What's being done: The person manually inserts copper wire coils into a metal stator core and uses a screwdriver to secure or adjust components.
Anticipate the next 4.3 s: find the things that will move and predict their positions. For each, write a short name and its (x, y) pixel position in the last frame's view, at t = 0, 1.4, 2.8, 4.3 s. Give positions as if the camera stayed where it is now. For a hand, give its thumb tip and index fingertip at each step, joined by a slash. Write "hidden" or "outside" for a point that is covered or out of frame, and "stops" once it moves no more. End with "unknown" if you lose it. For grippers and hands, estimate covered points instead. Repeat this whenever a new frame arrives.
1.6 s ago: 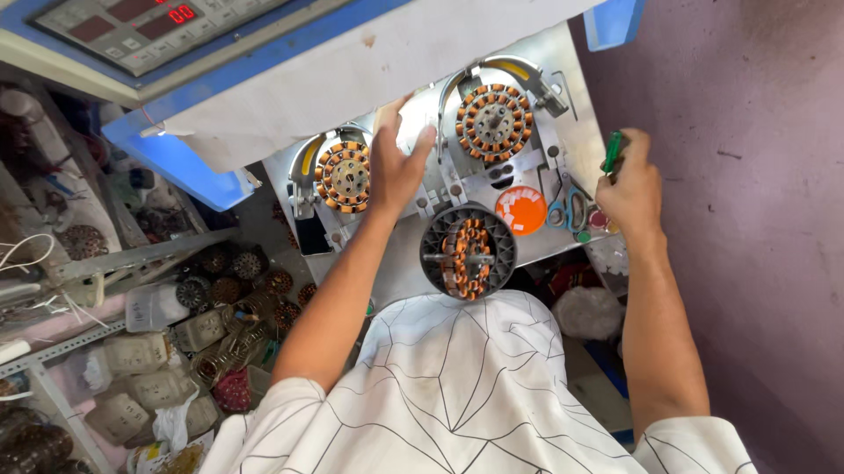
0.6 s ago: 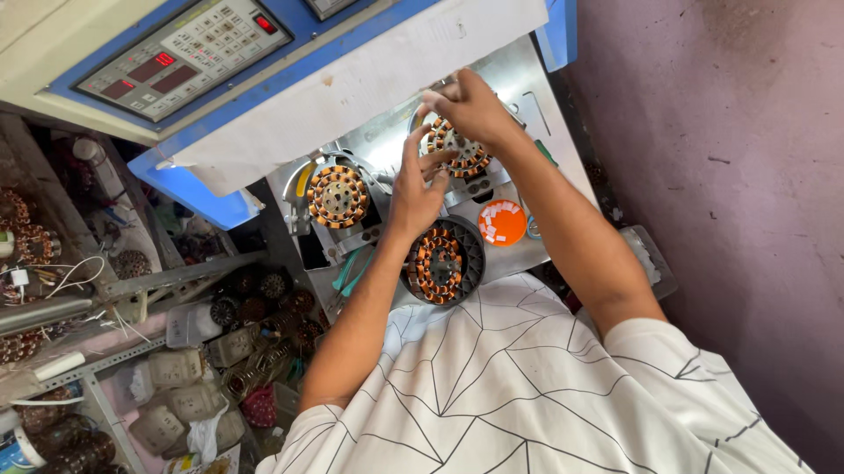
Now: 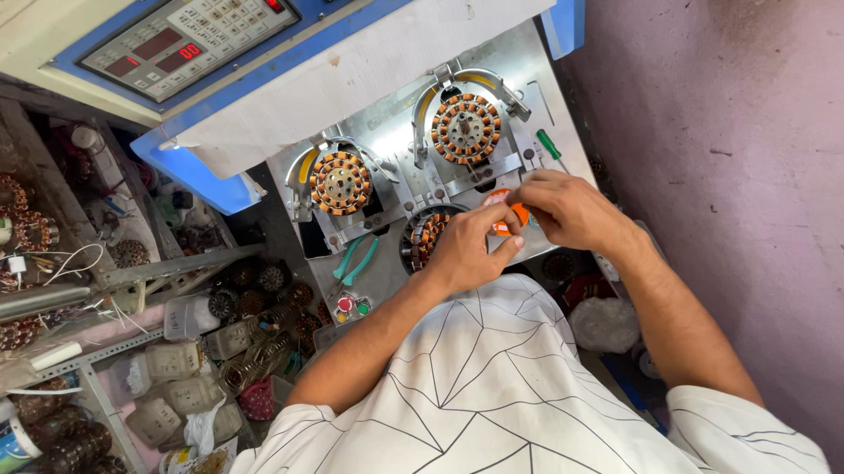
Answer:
metal hex key: hidden (525, 180) (498, 171) (499, 156)
left hand: (521, 242)/(516, 227) (412, 195)/(418, 183) (488, 171)/(493, 166) (470, 163)/(474, 148)
right hand: (535, 215)/(518, 208) (528, 187)/(534, 185) (496, 177)/(501, 172) (505, 157)/(504, 150)

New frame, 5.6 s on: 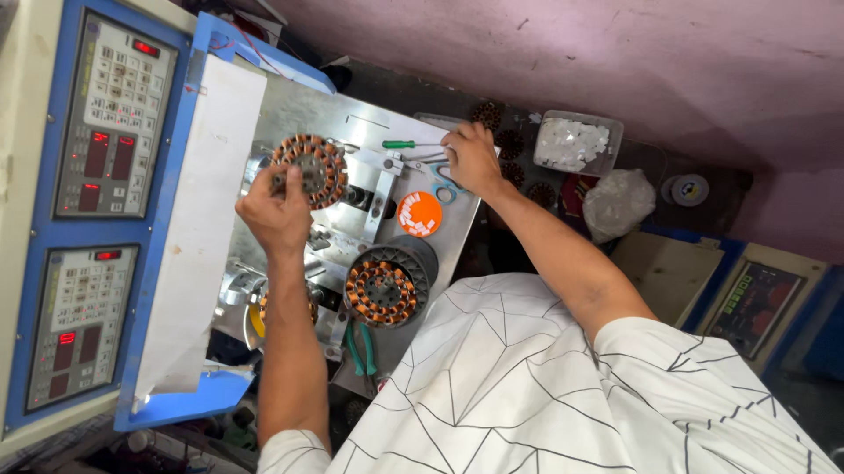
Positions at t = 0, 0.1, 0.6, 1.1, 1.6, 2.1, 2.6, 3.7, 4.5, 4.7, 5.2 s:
fully wound copper stator: (310, 171) (329, 160) (544, 227) (520, 232) (522, 236) (522, 236) (522, 236) hidden hidden hidden hidden
partly wound stator with white outer slots: (539, 196) (539, 196) (539, 196) (539, 196) (541, 207) (558, 227) (501, 199) (366, 169) (370, 161) (372, 170) (381, 161)
metal hex key: (425, 157) (433, 155) (416, 128) (416, 128) (416, 128) (416, 128) (416, 128) hidden hidden hidden hidden
left hand: (293, 170)/(291, 170) (324, 166)/(319, 163) (549, 238)/(549, 227) (482, 310)/(486, 295) (470, 314)/(473, 291) (521, 324)/(502, 288) (467, 252)/(453, 240) (378, 173)/(371, 172) (402, 173)/(351, 172) (409, 179)/(351, 179) (405, 184)/(348, 185)
right hand: (446, 152)/(442, 145) (454, 149)/(452, 139) (545, 241)/(536, 228) (521, 239)/(517, 229) (543, 217)/(545, 213) (566, 240)/(563, 246) (529, 204)/(517, 223) (344, 194)/(344, 166) (375, 187)/(368, 185) (357, 184)/(354, 183) (407, 131)/(408, 128)

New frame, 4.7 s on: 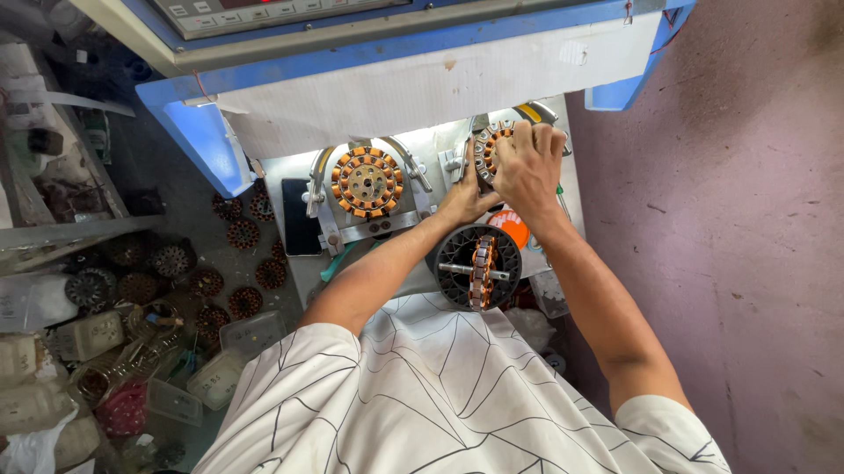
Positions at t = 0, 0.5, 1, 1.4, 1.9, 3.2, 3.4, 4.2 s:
metal hex key: hidden hidden (550, 207) (512, 197) (511, 200) (541, 174) (535, 176) (527, 183)
left hand: (509, 193)/(468, 135) (502, 193)/(463, 137) (494, 216)/(495, 201) (501, 199)/(503, 193) (494, 181)/(491, 176) (501, 189)/(501, 190) (495, 200)/(485, 173) (514, 192)/(502, 123)
right hand: (504, 153)/(506, 151) (569, 165)/(571, 164) (552, 207)/(557, 201) (515, 203)/(518, 200) (522, 208)/(527, 202) (551, 183)/(544, 176) (553, 180)/(540, 178) (539, 176)/(539, 185)

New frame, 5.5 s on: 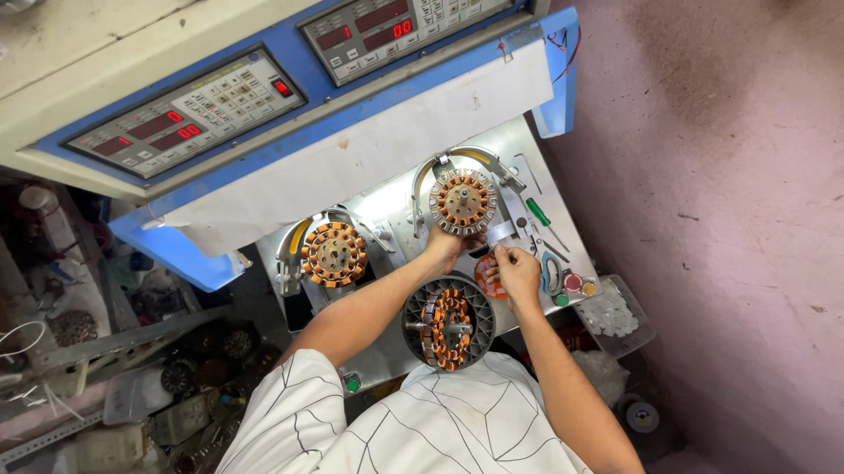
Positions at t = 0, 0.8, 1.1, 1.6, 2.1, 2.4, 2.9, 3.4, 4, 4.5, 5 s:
partly wound stator with white outer slots: (463, 201) (459, 205) (459, 202) (458, 202) (457, 204) (456, 197) (456, 204) (452, 203) (452, 202) (451, 195) (447, 196)
metal hex key: (488, 246) (487, 242) (486, 246) (482, 247) (481, 246) (540, 237) (543, 257) stops
left hand: (474, 223)/(477, 221) (469, 227)/(473, 221) (467, 222)/(470, 220) (468, 226)/(468, 219) (464, 225)/(467, 222) (462, 234)/(455, 223) (459, 240)/(435, 202) (457, 240)/(437, 197) (458, 239)/(438, 196) (455, 232)/(438, 194) (461, 232)/(436, 194)
right hand: (497, 247)/(491, 259) (495, 245)/(494, 257) (490, 249)/(488, 258) (487, 249)/(480, 259) (489, 243)/(488, 249) (537, 242)/(541, 245) (548, 278)/(565, 260) (545, 303)/(560, 273) (550, 303)/(563, 277) (558, 286)/(568, 290) (477, 241)/(484, 229)

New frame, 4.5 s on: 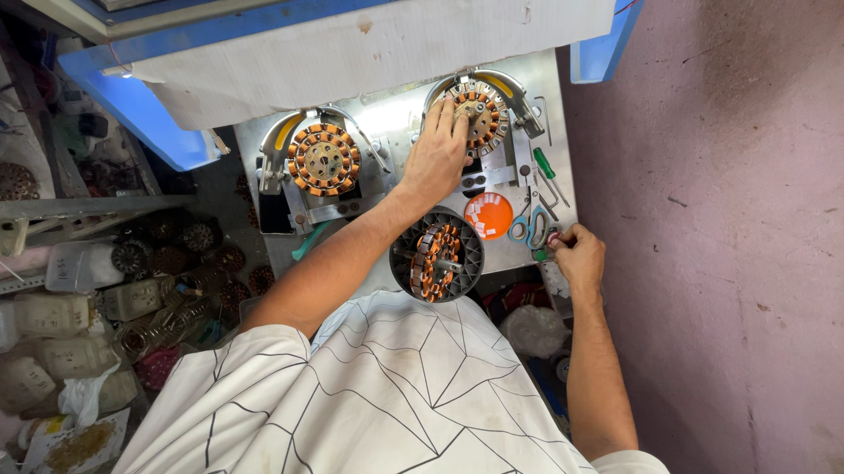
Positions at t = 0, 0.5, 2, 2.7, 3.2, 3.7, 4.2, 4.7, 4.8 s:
left hand: (469, 162)/(461, 114) (475, 164)/(458, 114) (429, 106)/(436, 106) (479, 231)/(478, 226) (496, 250)/(492, 250) (488, 274)/(497, 275) (462, 348)/(474, 334) (354, 343)/(363, 329) (351, 344)/(363, 330)
right hand: (552, 239)/(562, 245) (484, 178)/(494, 166) (545, 245)/(552, 227) (537, 252)/(560, 223) (541, 253)/(568, 230) (473, 171)/(459, 170) (510, 103)/(511, 100) (472, 157)/(469, 153) (466, 105)/(466, 106)

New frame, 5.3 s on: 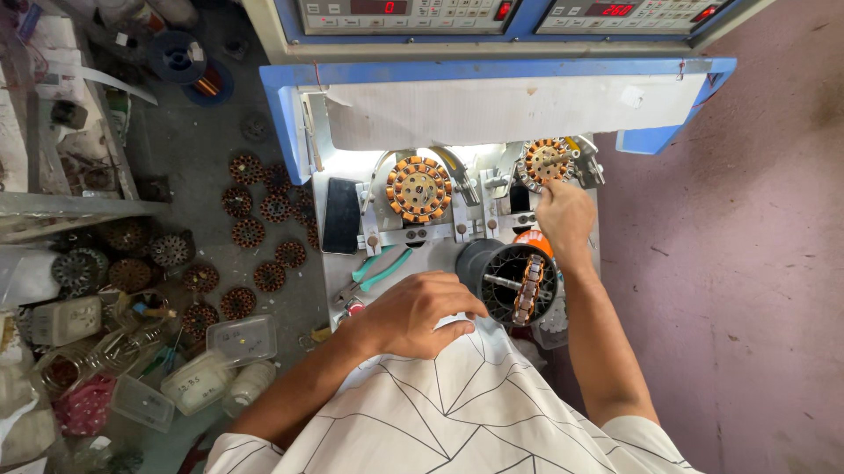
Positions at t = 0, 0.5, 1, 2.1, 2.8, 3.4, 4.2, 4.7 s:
metal hex key: hidden hidden hidden hidden (570, 253) (525, 224) stops
left hand: (469, 331)/(478, 317) (455, 326)/(465, 311) (455, 334)/(465, 320) (486, 280)/(488, 272) (498, 237)/(499, 232) (500, 202)/(499, 199) stops
right hand: (546, 186)/(547, 184) (565, 182)/(563, 183) (556, 181)/(551, 195) (574, 209)/(572, 210) (575, 260)/(574, 254) (529, 228)/(530, 224) (522, 227)/(524, 224) (533, 221)/(531, 223)

